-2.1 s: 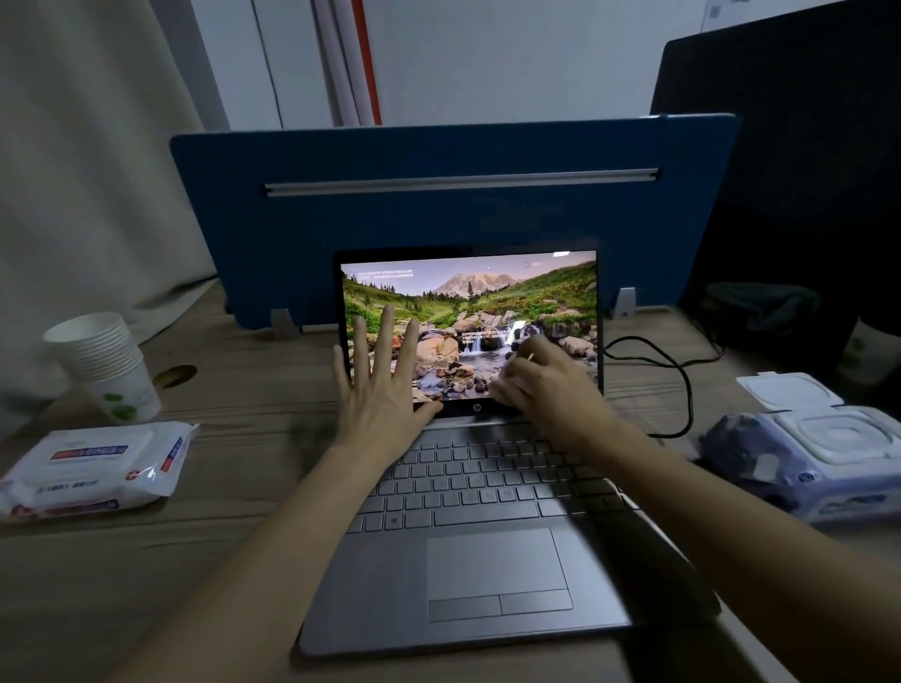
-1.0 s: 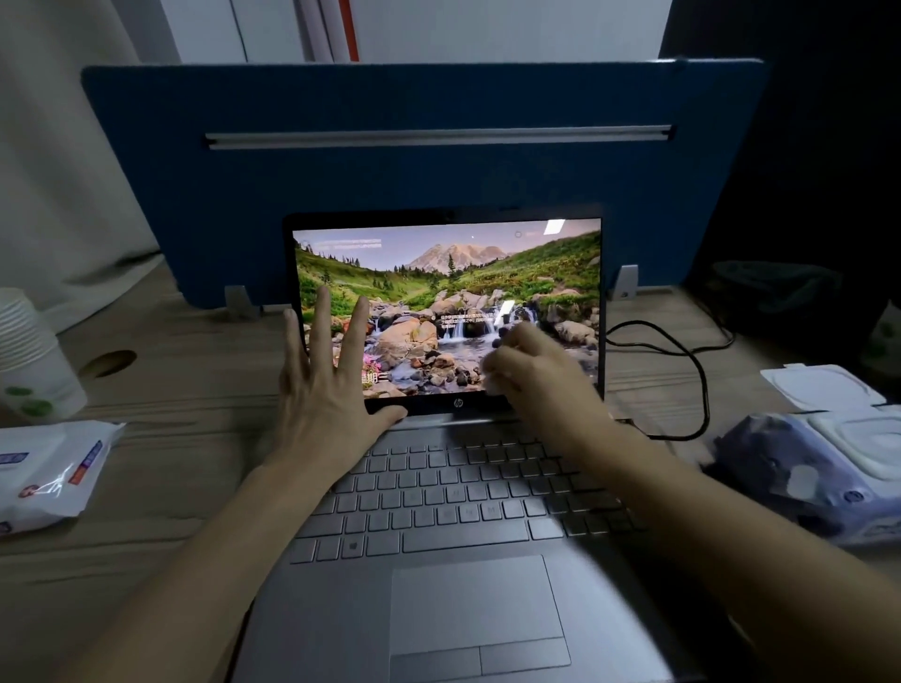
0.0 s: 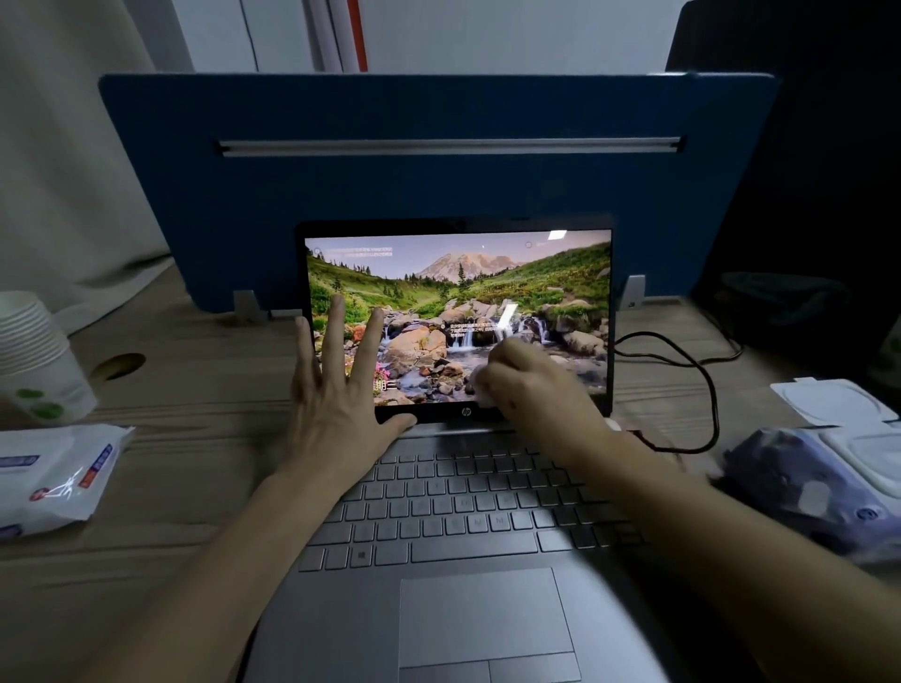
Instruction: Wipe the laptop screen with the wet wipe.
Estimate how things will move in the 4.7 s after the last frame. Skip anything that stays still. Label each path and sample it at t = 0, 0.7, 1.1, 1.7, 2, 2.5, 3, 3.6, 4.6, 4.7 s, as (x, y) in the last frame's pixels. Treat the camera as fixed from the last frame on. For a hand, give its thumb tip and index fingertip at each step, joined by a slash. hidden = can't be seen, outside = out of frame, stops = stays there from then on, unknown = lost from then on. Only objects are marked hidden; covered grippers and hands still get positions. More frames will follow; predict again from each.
white wet wipe: (480, 384) (507, 295) (459, 344) (494, 278) (448, 315) (466, 284) (493, 286) (539, 308) (568, 360) (553, 376)
left hand: (416, 420)/(371, 308) (409, 416)/(367, 308) (407, 418)/(368, 308) (408, 418)/(370, 306) (412, 418)/(374, 302) (424, 417)/(391, 300) (428, 413)/(397, 297) (438, 410)/(403, 302) (450, 418)/(416, 308) (453, 417)/(419, 308)
right hand: (484, 394)/(482, 384) (513, 282)/(511, 288) (461, 346)/(459, 343) (501, 269)/(497, 271) (452, 315)/(451, 310) (467, 278)/(466, 273) (497, 282)/(494, 281) (547, 301)/(547, 299) (568, 360)/(567, 350) (553, 378)/(552, 370)

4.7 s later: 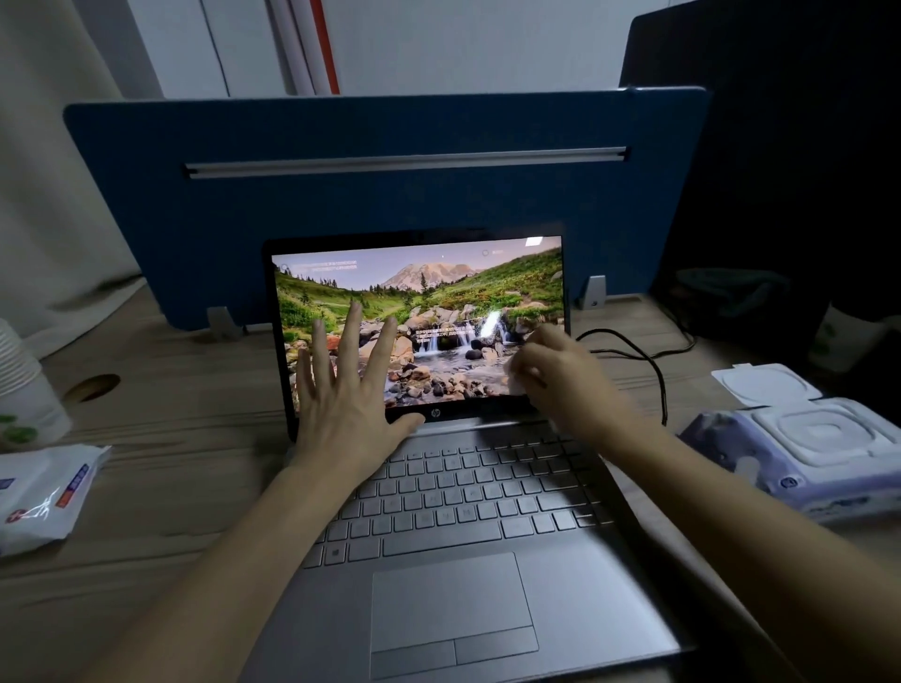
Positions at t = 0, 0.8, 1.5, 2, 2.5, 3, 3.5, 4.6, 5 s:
white wet wipe: (515, 375) (535, 335) (538, 273) (525, 361) (527, 343) (534, 279) (529, 266) (460, 278) (462, 281)
left hand: (423, 418)/(384, 316) (432, 415)/(397, 310) (428, 403)/(391, 299) (427, 408)/(389, 306) (423, 408)/(386, 303) (434, 401)/(394, 299) (426, 399)/(385, 298) (384, 412)/(339, 313) (369, 417)/(295, 315)
right hand: (515, 376)/(514, 369) (532, 325)/(530, 323) (540, 254)/(536, 257) (522, 361)/(520, 359) (529, 341)/(526, 340) (544, 261)/(534, 270) (537, 245)/(531, 247) (472, 269)/(464, 274) (468, 268)/(465, 266)

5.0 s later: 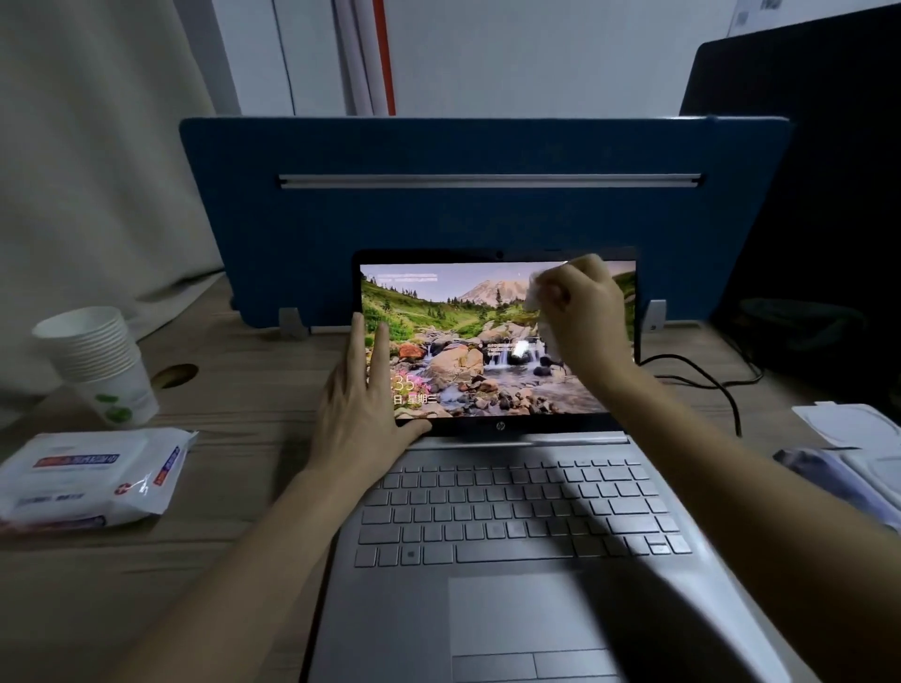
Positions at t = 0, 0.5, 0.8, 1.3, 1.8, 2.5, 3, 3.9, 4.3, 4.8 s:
white wet wipe: (536, 299) (419, 377) (392, 423) (359, 425) (362, 361) (354, 298) (396, 276) (531, 268) (553, 268) (602, 262)
left hand: (435, 424)/(377, 321) (403, 421)/(369, 357) (373, 436)/(377, 402) (331, 449)/(365, 405) (329, 411)/(365, 369) (329, 353)/(362, 312) (339, 332)/(368, 289) (375, 311)/(353, 262) (393, 321)/(372, 247) (441, 327)/(442, 253)
right hand: (544, 286)/(540, 284) (435, 386)/(421, 367) (408, 422)/(392, 414) (369, 421)/(355, 399) (380, 364)/(366, 349) (375, 296)/(367, 294) (428, 291)/(405, 258) (550, 285)/(541, 256) (573, 287)/(563, 257) (622, 271)/(614, 250)

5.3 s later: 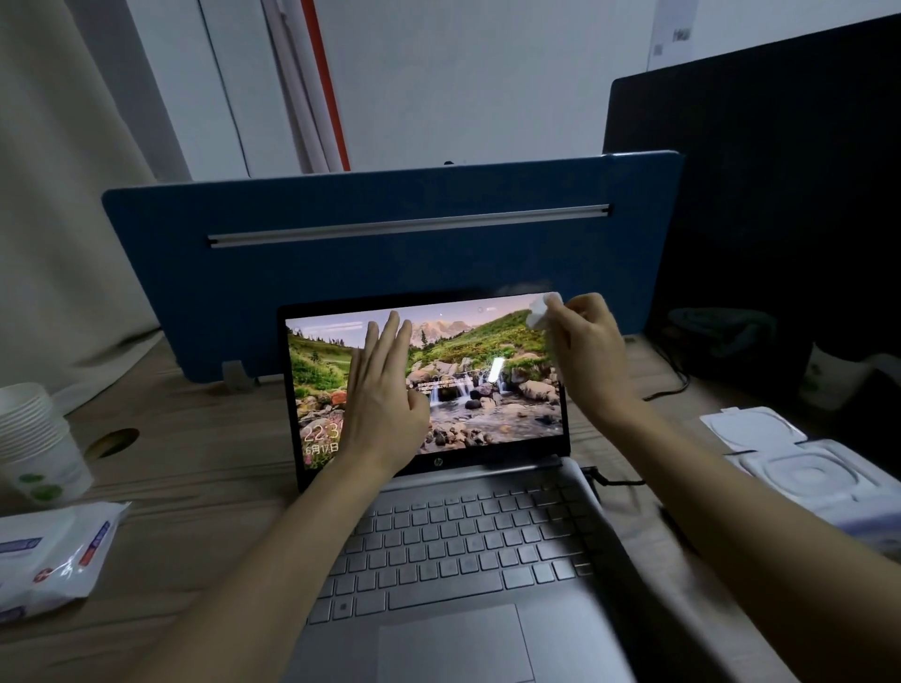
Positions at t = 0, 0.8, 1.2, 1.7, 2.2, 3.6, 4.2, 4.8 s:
white wet wipe: (541, 313) (544, 369) (549, 415) (552, 414) (511, 459) (367, 462) (453, 496) (468, 500)
left hand: (409, 385)/(402, 317) (414, 406)/(404, 335) (413, 423)/(403, 349) (402, 435)/(394, 360) (364, 444)/(354, 372) (266, 486)/(274, 427) (431, 478)/(437, 476) (435, 486)/(463, 491)
right hand: (554, 323)/(551, 301) (561, 386)/(557, 361) (569, 428)/(565, 422) (572, 412)/(563, 412) (528, 452)/(515, 457) (364, 440)/(358, 436) (445, 474)/(455, 473) (458, 484)/(456, 462)

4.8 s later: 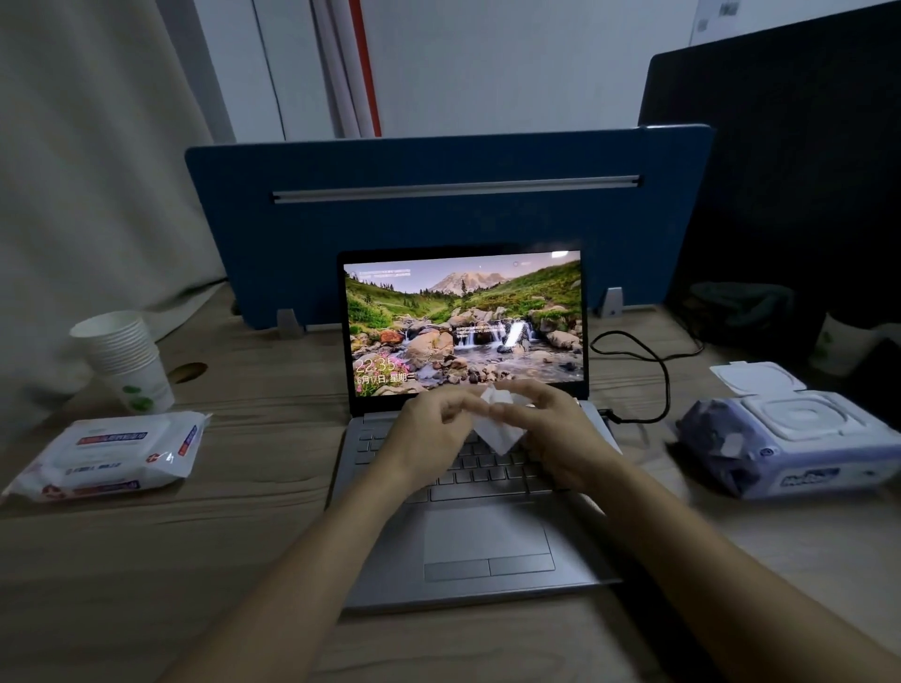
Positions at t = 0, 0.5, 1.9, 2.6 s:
white wet wipe: (498, 421) (557, 361) (443, 400) (622, 434)
left hand: (472, 406)/(496, 409) (413, 394)/(441, 381) (360, 389)/(386, 378) (457, 377)/(485, 366)
right hand: (491, 405)/(489, 391) (565, 349)/(563, 340) (445, 384)/(443, 381) (628, 416)/(625, 406)

